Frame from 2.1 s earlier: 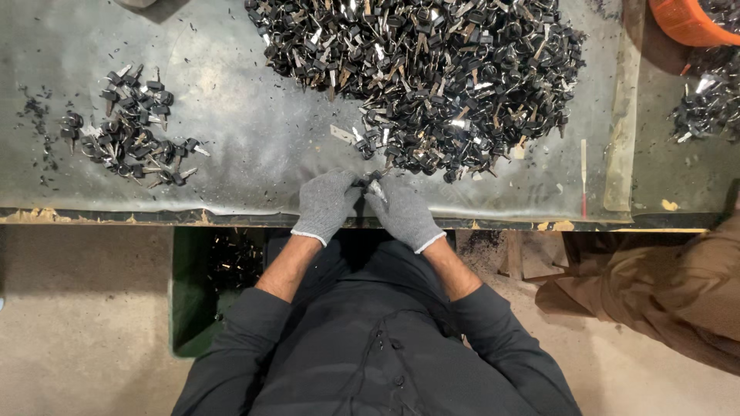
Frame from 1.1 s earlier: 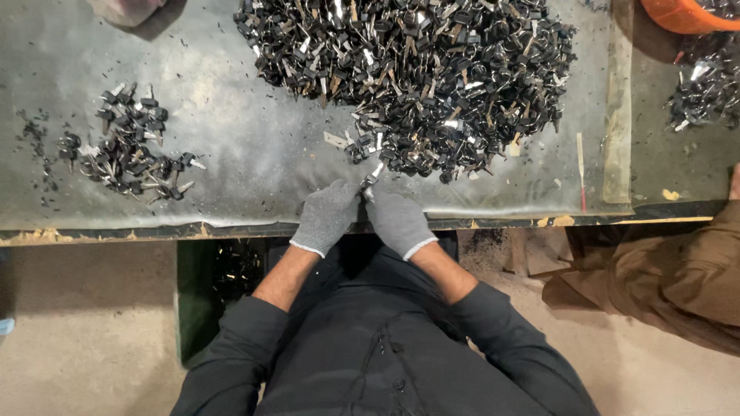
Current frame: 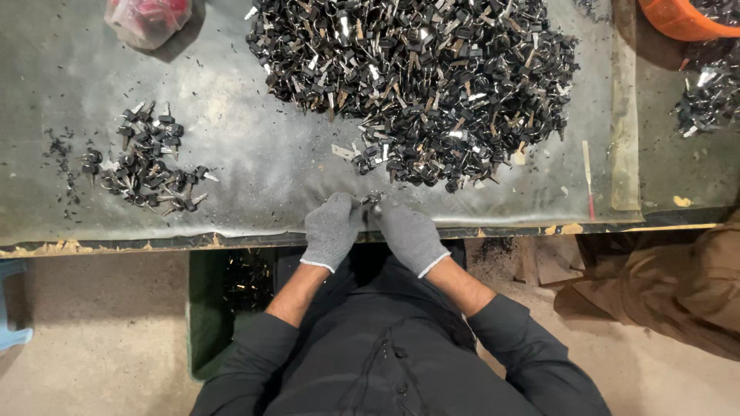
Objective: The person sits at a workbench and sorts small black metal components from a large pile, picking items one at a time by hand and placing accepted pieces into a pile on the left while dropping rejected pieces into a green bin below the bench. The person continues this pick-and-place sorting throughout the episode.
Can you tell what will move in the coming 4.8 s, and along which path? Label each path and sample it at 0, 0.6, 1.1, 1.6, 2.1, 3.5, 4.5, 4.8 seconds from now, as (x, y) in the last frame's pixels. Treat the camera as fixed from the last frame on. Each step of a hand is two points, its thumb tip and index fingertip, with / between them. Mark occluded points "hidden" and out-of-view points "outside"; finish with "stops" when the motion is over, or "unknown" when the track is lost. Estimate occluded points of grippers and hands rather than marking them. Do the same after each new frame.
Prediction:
left hand: (358, 211)/(354, 205) (361, 212)/(352, 211) (361, 213)/(358, 212) (347, 194)/(359, 171) (361, 207)/(354, 187) (358, 206)/(350, 184) (358, 207)/(355, 202) (356, 205)/(352, 197)
right hand: (377, 219)/(387, 215) (375, 214)/(385, 201) (373, 211)/(382, 206) (383, 228)/(396, 217) (385, 219)/(394, 206) (371, 213)/(379, 201) (374, 206)/(374, 179) (374, 217)/(378, 177)

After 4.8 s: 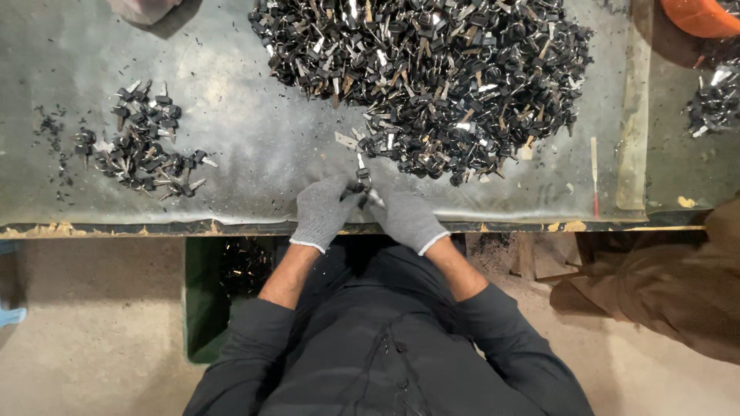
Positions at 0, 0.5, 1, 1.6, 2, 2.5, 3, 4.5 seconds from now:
left hand: (358, 195)/(353, 187) (357, 196)/(359, 189) (355, 198)/(361, 183) (355, 196)/(353, 187) (357, 202)/(354, 199) (359, 198)/(348, 199) (361, 182)/(361, 165) (346, 190)/(342, 190)
right hand: (375, 208)/(380, 167) (371, 200)/(376, 160) (369, 200)/(379, 184) (371, 192)/(380, 179) (379, 204)/(384, 193) (368, 200)/(380, 193) (387, 203)/(391, 197) (374, 201)/(376, 173)

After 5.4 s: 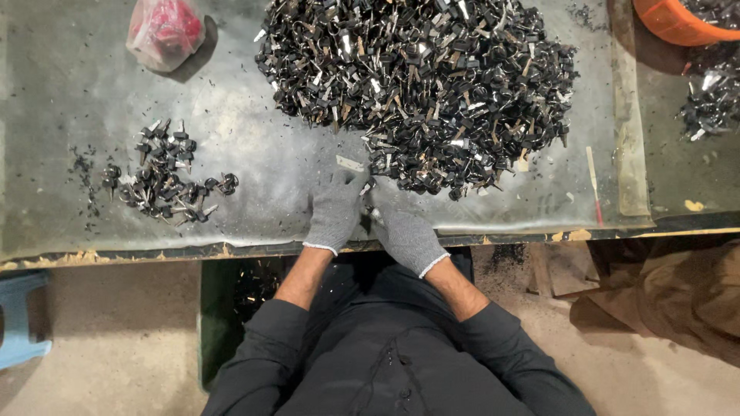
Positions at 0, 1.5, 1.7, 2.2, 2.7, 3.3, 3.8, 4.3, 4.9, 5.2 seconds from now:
black-headed keys on a ring: (368, 185) (367, 195) (368, 192) (369, 191) (373, 193) (364, 190) (366, 185) (369, 203) (367, 198) (366, 196)
left hand: (355, 196)/(365, 171) (359, 211)/(359, 202) (363, 210)/(362, 202) (364, 203)/(364, 196) (359, 206)/(363, 198) (363, 207)/(362, 198) (352, 207)/(365, 193) (358, 209)/(349, 207) (359, 209)/(349, 207) (355, 212)/(347, 213)
right hand: (373, 227)/(376, 196) (378, 219)/(385, 193) (379, 216)/(379, 203) (382, 213)/(383, 192) (377, 209)/(386, 203) (381, 211)/(373, 176) (371, 209)/(378, 210) (383, 217)/(384, 212) (374, 229)/(379, 227) (376, 219)/(388, 214)

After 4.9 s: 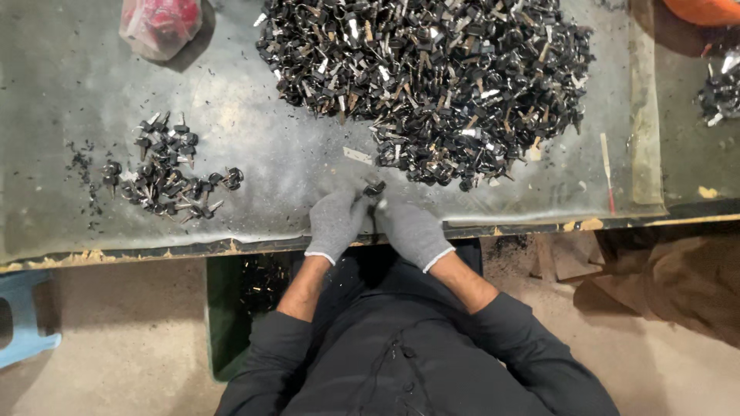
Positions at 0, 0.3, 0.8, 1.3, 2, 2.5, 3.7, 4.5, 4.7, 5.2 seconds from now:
left hand: (365, 200)/(355, 198) (361, 203)/(353, 204) (361, 207)/(358, 207) (362, 204)/(356, 204) (376, 199)/(371, 183) (367, 201)/(349, 165) (361, 205)/(359, 180) (365, 209)/(363, 207) stops
right hand: (381, 219)/(386, 218) (383, 210)/(395, 205) (373, 208)/(377, 199) (381, 206)/(387, 203) (391, 209)/(395, 195) (387, 214)/(394, 198) (388, 204)/(387, 179) (390, 210)/(392, 182) (380, 203)/(392, 197) (381, 214)/(385, 212)

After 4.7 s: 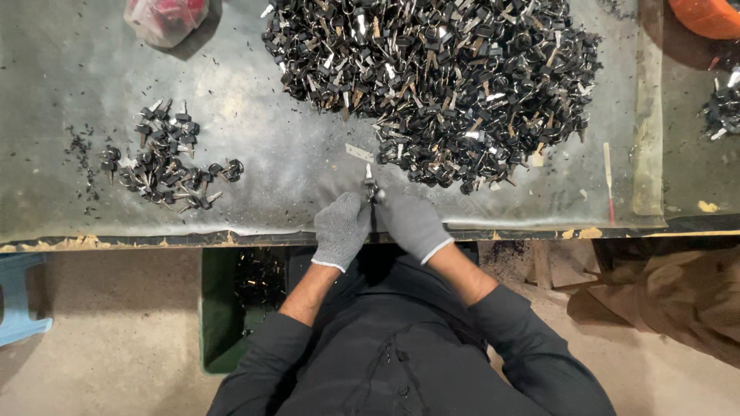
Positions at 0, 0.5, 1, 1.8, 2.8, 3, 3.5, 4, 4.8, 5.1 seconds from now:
black-headed keys on a ring: (370, 185) (374, 183) (318, 186) (244, 186) stops
small metal trimming blade: (380, 194) (376, 202) (386, 197) (399, 197) hidden hidden (383, 193) (377, 195) (379, 193) (374, 199)
left hand: (366, 207)/(363, 205) (365, 207)/(363, 206) (328, 182)/(319, 178) (375, 214)/(375, 198) (366, 197)/(366, 188) (368, 195)/(371, 180) (370, 199)/(370, 191) (367, 201)/(368, 192) (359, 202)/(362, 178) (360, 206)/(370, 187)
right hand: (380, 202)/(392, 196) (380, 213)/(384, 211) (383, 208)/(392, 192) (394, 209)/(396, 186) (389, 205)/(389, 194) (392, 201)/(393, 192) (379, 205)/(386, 184) (383, 208)/(393, 193) (370, 202)/(377, 187) (378, 208)/(384, 203)

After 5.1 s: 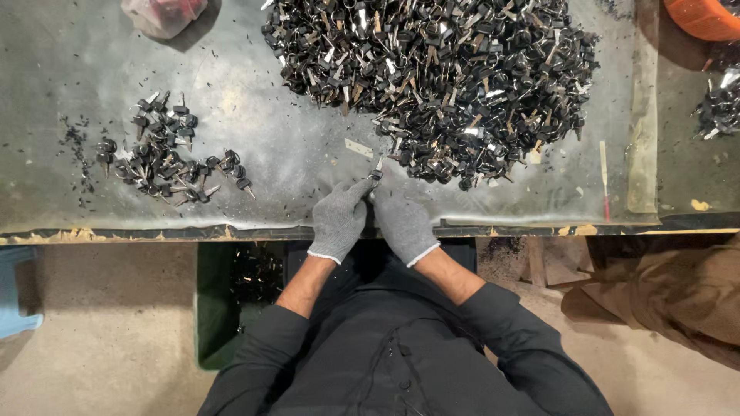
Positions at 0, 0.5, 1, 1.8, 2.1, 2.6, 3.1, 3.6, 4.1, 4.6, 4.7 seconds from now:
left hand: (359, 202)/(369, 184) (360, 201)/(357, 196) (363, 199)/(356, 202) (361, 202)/(359, 206) (364, 203)/(359, 203) (360, 180)/(373, 159) (367, 190)/(357, 173) (359, 189)/(355, 183) (363, 187)/(366, 175) (363, 190)/(362, 174) (357, 191)/(356, 165)
right hand: (376, 205)/(382, 199) (379, 209)/(385, 197) (378, 201)/(389, 186) (379, 200)/(388, 196) (378, 201)/(394, 194) (369, 221)/(373, 207) (383, 206)/(392, 197) (371, 200)/(377, 189) (373, 196)/(376, 157) (376, 191)/(381, 174) (380, 193)/(390, 187)

